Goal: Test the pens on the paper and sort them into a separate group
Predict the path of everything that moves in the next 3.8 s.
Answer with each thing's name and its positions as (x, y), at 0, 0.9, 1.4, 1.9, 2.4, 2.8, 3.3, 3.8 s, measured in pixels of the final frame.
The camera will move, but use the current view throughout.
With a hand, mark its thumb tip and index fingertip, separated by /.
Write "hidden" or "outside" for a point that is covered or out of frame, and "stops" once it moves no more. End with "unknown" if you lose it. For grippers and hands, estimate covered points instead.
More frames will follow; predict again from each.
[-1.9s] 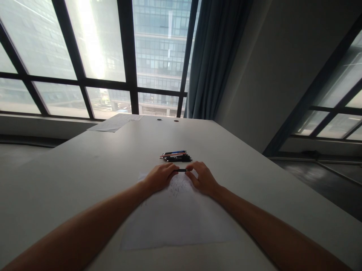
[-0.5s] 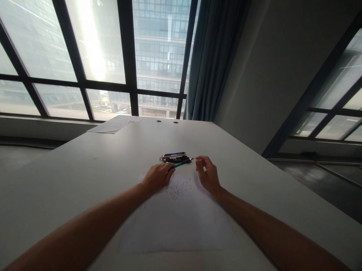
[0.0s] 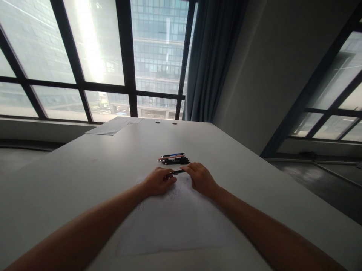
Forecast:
green pen: (176, 172) (188, 184) (205, 161) (203, 171) (204, 168) (185, 166) (185, 170) (208, 160)
left hand: (175, 179)/(176, 178) (175, 185)/(179, 183) (175, 185)/(180, 183) (174, 184)/(179, 182) (174, 184)/(179, 182) (180, 185)/(183, 168) (182, 186)/(184, 181) (174, 175)/(180, 173)
right hand: (191, 173)/(179, 169) (173, 200)/(184, 188) (202, 150)/(194, 162) (187, 178)/(192, 178) (191, 174)/(193, 176) (190, 164)/(188, 156) (187, 163)/(186, 159) (205, 155)/(202, 146)

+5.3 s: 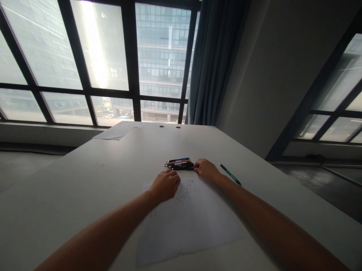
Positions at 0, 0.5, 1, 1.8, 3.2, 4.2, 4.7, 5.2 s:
black pen: (182, 169) (188, 170) (184, 164) (182, 174) (187, 175) (180, 178) stops
left hand: (179, 181)/(179, 183) (179, 181)/(178, 184) (181, 177)/(181, 176) (180, 177)/(183, 173) (183, 177)/(185, 170) (179, 180)/(181, 178) stops
right hand: (195, 169)/(194, 170) (201, 170)/(200, 172) (196, 167)/(195, 169) (191, 174)/(189, 169) (195, 168)/(198, 180) (189, 176)/(189, 179) stops

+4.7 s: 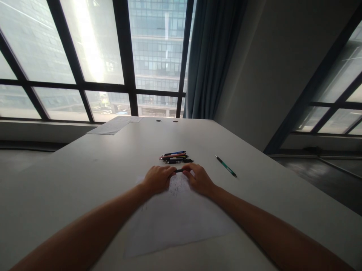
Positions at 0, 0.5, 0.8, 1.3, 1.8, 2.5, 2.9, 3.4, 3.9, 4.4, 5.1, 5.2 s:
black pen: (174, 171) (173, 172) (171, 172) (170, 173) (170, 173) (164, 171) (159, 171) (155, 172) (156, 172) (158, 171) (154, 170) (156, 168)
thin pen refill: hidden hidden hidden hidden hidden hidden (176, 172) (173, 170) (173, 170) (178, 173) (186, 170) (186, 170)
left hand: (173, 174)/(175, 172) (174, 174)/(175, 173) (173, 173)/(174, 173) (173, 173)/(174, 173) (173, 173)/(174, 173) (176, 175)/(181, 169) (177, 174)/(175, 175) (173, 171)/(172, 172) (174, 172)/(173, 174) (176, 174)/(176, 175) (168, 168)/(171, 166) (168, 170)/(174, 166)
right hand: (182, 171)/(182, 171) (184, 170)/(183, 169) (187, 170)/(185, 168) (191, 167)/(189, 167) (194, 166)/(191, 161) (181, 171)/(182, 174) (184, 172)/(184, 175) (192, 167)/(191, 168) (190, 165)/(191, 167) (181, 173)/(181, 174) (193, 172)/(193, 173) (192, 172)/(193, 173)

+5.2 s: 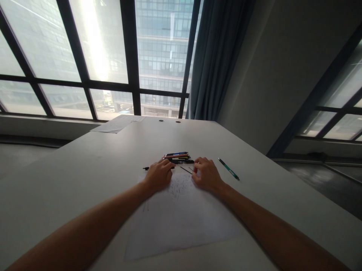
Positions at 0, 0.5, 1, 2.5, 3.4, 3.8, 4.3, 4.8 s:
black pen: (158, 168) (169, 175) (169, 174) (161, 167) (170, 166) (171, 167) stops
thin pen refill: (188, 171) (189, 172) (190, 173) (193, 158) (189, 163) (187, 165) hidden hidden
left hand: (170, 170)/(176, 167) (167, 173)/(177, 168) (176, 178)/(178, 174) (168, 165)/(175, 160) (171, 167)/(178, 164) (172, 169)/(180, 166) stops
right hand: (195, 173)/(196, 174) (204, 163)/(201, 164) (192, 173)/(193, 175) (192, 164)/(191, 154) (193, 163)/(192, 166) (190, 165)/(190, 168) (185, 171)/(183, 166) (193, 167)/(189, 168)

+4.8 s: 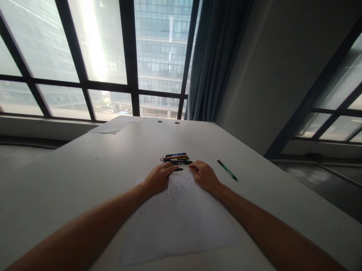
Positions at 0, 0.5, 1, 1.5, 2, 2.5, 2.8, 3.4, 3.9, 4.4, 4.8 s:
black pen: (171, 170) (172, 170) (172, 171) (174, 171) (174, 172) (174, 172) (182, 167) (194, 171) (194, 173) (198, 176) (202, 165)
scribbled sheet of white paper: (178, 210) (178, 210) (178, 210) (178, 210) (178, 210) (178, 210) (178, 210) (178, 210) (178, 210) (178, 211) (178, 197)
left hand: (170, 173)/(180, 168) (171, 173)/(181, 168) (168, 177)/(181, 169) (168, 177)/(181, 169) (168, 178)/(182, 170) (168, 178)/(182, 171) (173, 170)/(176, 167) (170, 168)/(171, 171) (171, 170)/(171, 173) (178, 180)/(178, 180) (176, 177)/(176, 178)
right hand: (192, 168)/(188, 169) (187, 170)/(185, 169) (186, 171)/(184, 171) (183, 173)/(183, 169) (184, 173)/(185, 173) (184, 172)/(185, 175) (192, 163)/(191, 167) (179, 180)/(188, 176) (179, 185)/(189, 181) (184, 175)/(192, 178) (187, 163)/(189, 166)

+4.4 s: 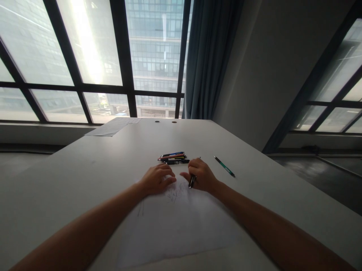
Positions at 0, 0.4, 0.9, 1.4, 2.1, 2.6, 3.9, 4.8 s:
black pen: (195, 174) (198, 164) (197, 172) (199, 165) (184, 169) (190, 162) (228, 165) (228, 166)
scribbled sheet of white paper: (175, 210) (175, 196) (171, 190) (172, 193) (174, 205) stops
left hand: (176, 179)/(175, 179) (173, 176)/(174, 178) (176, 185)/(177, 173) (176, 187)/(176, 176) (180, 185)/(183, 174) (177, 179)/(184, 173) (177, 185)/(177, 182) (169, 167)/(171, 164)
right hand: (181, 174)/(189, 177) (183, 162)/(186, 165) (184, 179)/(188, 180) (184, 166)/(185, 168) (185, 168)/(183, 156) (192, 156)/(188, 153) (222, 156)/(221, 158) (193, 162)/(188, 162)

